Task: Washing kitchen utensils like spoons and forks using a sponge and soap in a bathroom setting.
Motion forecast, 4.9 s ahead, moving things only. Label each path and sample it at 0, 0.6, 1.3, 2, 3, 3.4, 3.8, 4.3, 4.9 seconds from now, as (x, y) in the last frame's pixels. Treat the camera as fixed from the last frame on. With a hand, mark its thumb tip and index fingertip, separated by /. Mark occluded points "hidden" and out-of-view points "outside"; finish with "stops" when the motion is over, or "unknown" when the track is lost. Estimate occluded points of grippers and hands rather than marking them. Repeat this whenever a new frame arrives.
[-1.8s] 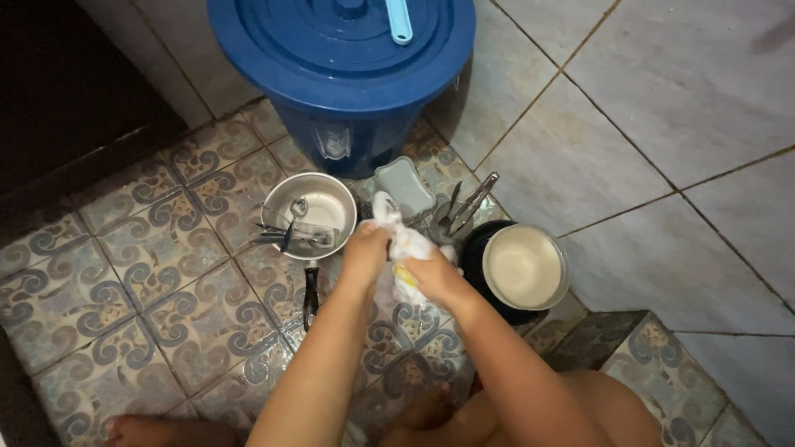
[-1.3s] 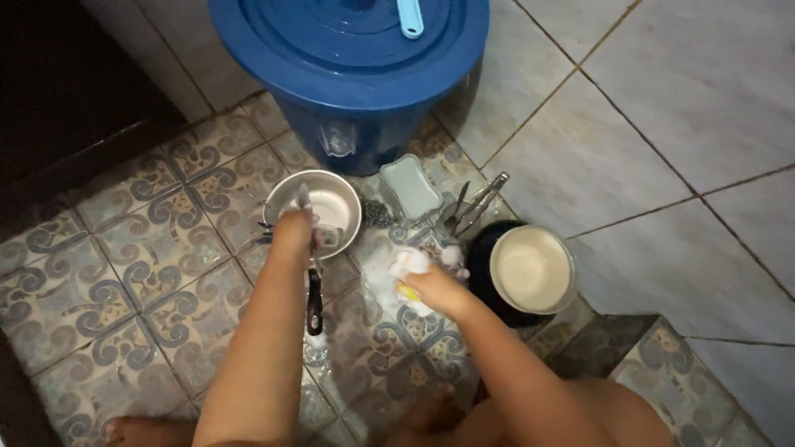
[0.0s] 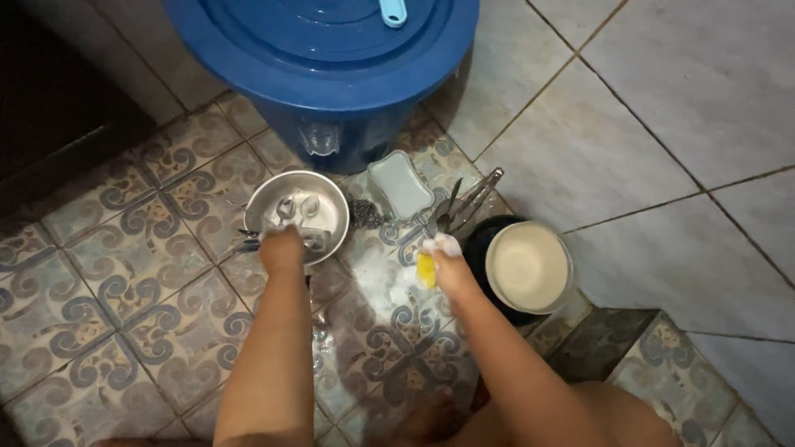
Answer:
yellow sponge: (427, 267) (435, 259) (439, 259) (443, 246) (455, 217) (446, 215) (443, 221) (443, 225) (439, 229)
metal spoon: (451, 204) (451, 204) (443, 213) (438, 219) (431, 244) (429, 259) (430, 267) (434, 268) (442, 267)
left hand: (293, 231)/(289, 233) (400, 188)/(386, 185) (444, 196)/(440, 188) (416, 236)/(412, 234) (408, 264)/(403, 266) (411, 276)/(405, 278) stops
right hand: (430, 247)/(424, 249) (450, 243)/(443, 245) (453, 240)/(444, 242) (462, 235)/(460, 233) (485, 201)/(454, 197) (445, 221)/(453, 187) (447, 218)/(441, 213) (450, 224)/(442, 208) (447, 220)/(450, 200)

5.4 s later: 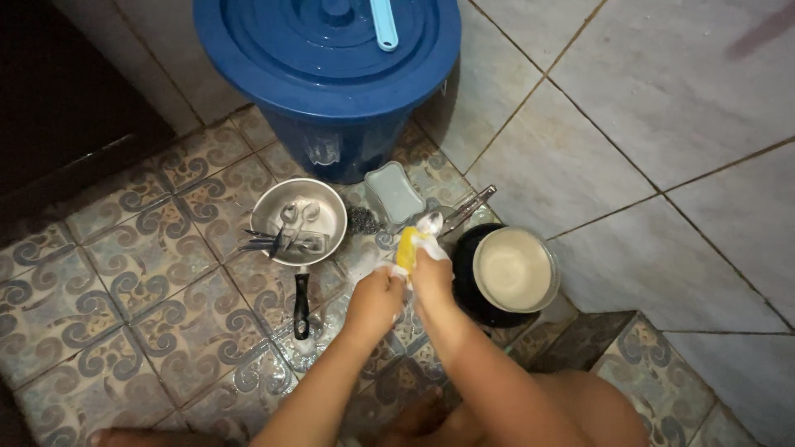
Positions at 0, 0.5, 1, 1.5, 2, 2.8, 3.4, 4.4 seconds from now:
yellow sponge: (409, 248) (440, 222) (421, 232) (391, 264) (415, 240) (383, 302) (423, 289) (447, 286)
metal spoon: (420, 238) (420, 243) (431, 211) (383, 222) (395, 275) (337, 234) (309, 229) (292, 241)
left hand: (400, 277)/(396, 282) (407, 274)/(407, 272) (405, 252)/(397, 257) (382, 206)/(389, 204) (420, 246)/(419, 259) (332, 218)/(342, 222) (312, 231)/(322, 236) (401, 227)/(404, 235)
right hand: (421, 248)/(415, 251) (448, 224)/(440, 211) (428, 233)/(415, 218) (399, 258)/(390, 246) (426, 224)/(428, 207) (368, 284)/(370, 282) (427, 270)/(419, 272) (463, 269)/(460, 271)

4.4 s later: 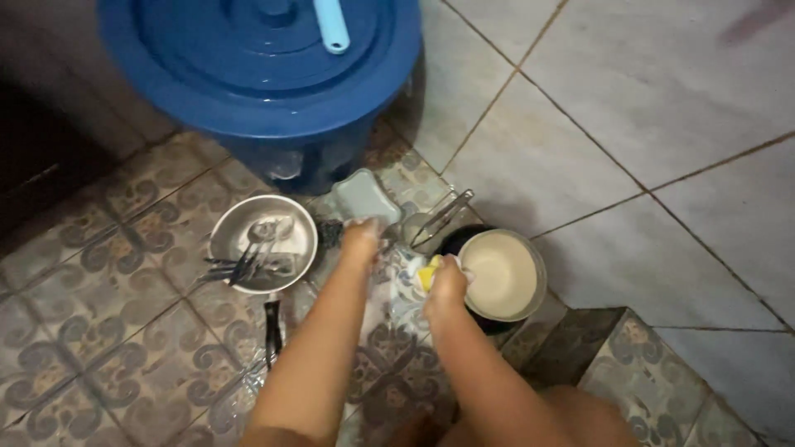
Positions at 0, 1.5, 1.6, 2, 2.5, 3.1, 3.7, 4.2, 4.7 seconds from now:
yellow sponge: (430, 273) (423, 260) (425, 260) (451, 239) (450, 235) (424, 248) (417, 255) (426, 255) (429, 253)
metal tongs: (442, 217) (414, 244) (415, 249) (405, 265) hidden (430, 333) (392, 288) (402, 249) (406, 245)
left hand: (375, 217)/(380, 225) (391, 269)/(386, 270) (390, 272)/(385, 275) (384, 269)/(383, 274) (394, 269)/(375, 230) (391, 268)/(397, 270) (385, 261)/(378, 280) (406, 252)/(404, 272) (407, 242)/(410, 251)
right hand: (445, 254)/(442, 256) (440, 243)/(433, 244) (441, 241)/(435, 241) (462, 230)/(462, 226) (455, 228)/(453, 219) (424, 235)/(416, 217) (411, 236)/(407, 245) (434, 240)/(430, 245) (438, 234)/(433, 237)

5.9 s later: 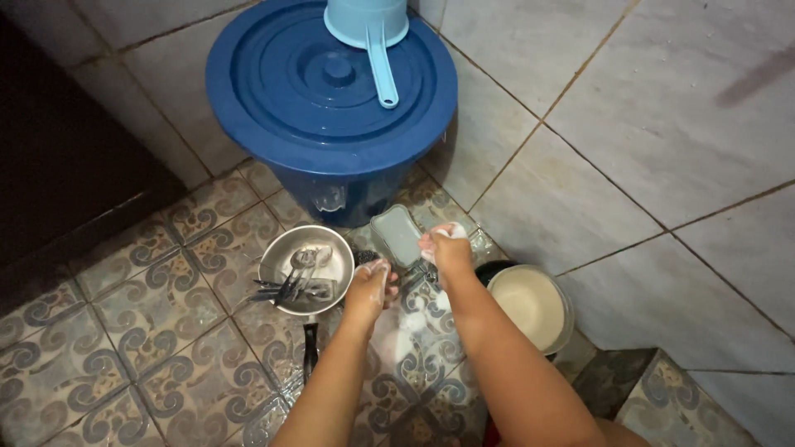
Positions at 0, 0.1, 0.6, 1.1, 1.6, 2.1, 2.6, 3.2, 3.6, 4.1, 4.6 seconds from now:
left hand: (384, 265)/(391, 262) (383, 262)/(386, 259) (404, 238)/(406, 230) (430, 171)/(429, 166) (394, 110)/(396, 106) unknown
right hand: (433, 232)/(433, 229) (432, 231)/(432, 227) (440, 214)/(444, 233) (453, 177)/(444, 176) (450, 93)/(435, 102) unknown

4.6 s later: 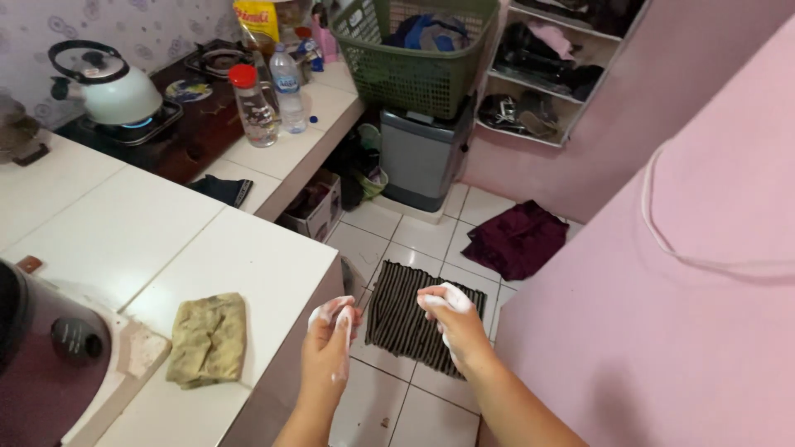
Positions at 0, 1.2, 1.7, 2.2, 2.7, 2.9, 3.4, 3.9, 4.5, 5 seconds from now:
black stove knob: (195, 154) (195, 154) (195, 154) (179, 144) (156, 134) (156, 134) (156, 134) (156, 134) (156, 134) hidden
left hand: (347, 313)/(351, 300) (243, 174)/(239, 170) (264, 194)/(257, 192) (259, 213)/(251, 211) (250, 204)/(243, 203) (241, 191)/(233, 190) (211, 165)/(204, 165) (164, 173)/(152, 178) (122, 405)/(96, 416) outside
right hand: (424, 300)/(421, 296) (267, 160)/(266, 161) (191, 152)/(198, 143) (180, 159)/(191, 157) (184, 157)/(198, 156) (190, 161)/(202, 159) (193, 148)/(205, 153) (174, 130)/(183, 136) (101, 279)/(105, 284) outside

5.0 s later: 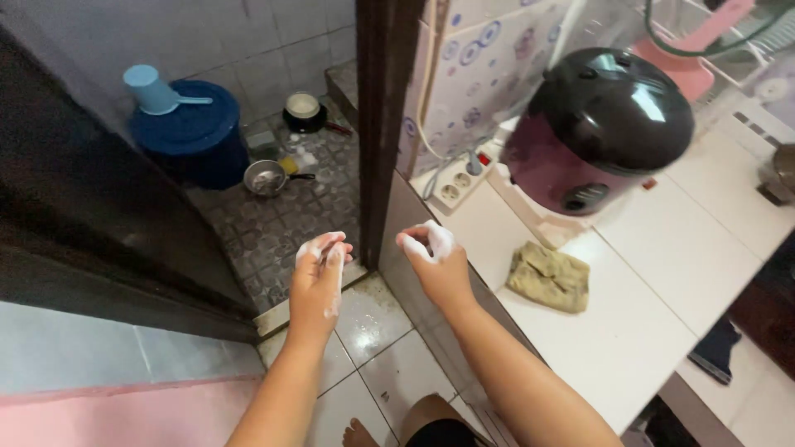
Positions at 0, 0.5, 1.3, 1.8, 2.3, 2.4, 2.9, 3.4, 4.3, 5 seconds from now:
left hand: (338, 249)/(340, 236) (224, 178)/(222, 168) (127, 121)/(122, 114) (117, 146)/(114, 142) (139, 166)/(137, 165) (146, 166)/(143, 165) (160, 178)/(154, 177) (172, 198)/(164, 197) (169, 186)/(162, 184) (164, 197)/(157, 196)
right hand: (403, 239)/(407, 239) (289, 162)/(286, 165) (164, 94)/(164, 103) (170, 102)/(167, 108) (182, 119)/(182, 129) (184, 120)/(184, 130) (197, 125)/(195, 136) (192, 150)/(192, 160) (183, 162)/(181, 169) (191, 155)/(188, 161)

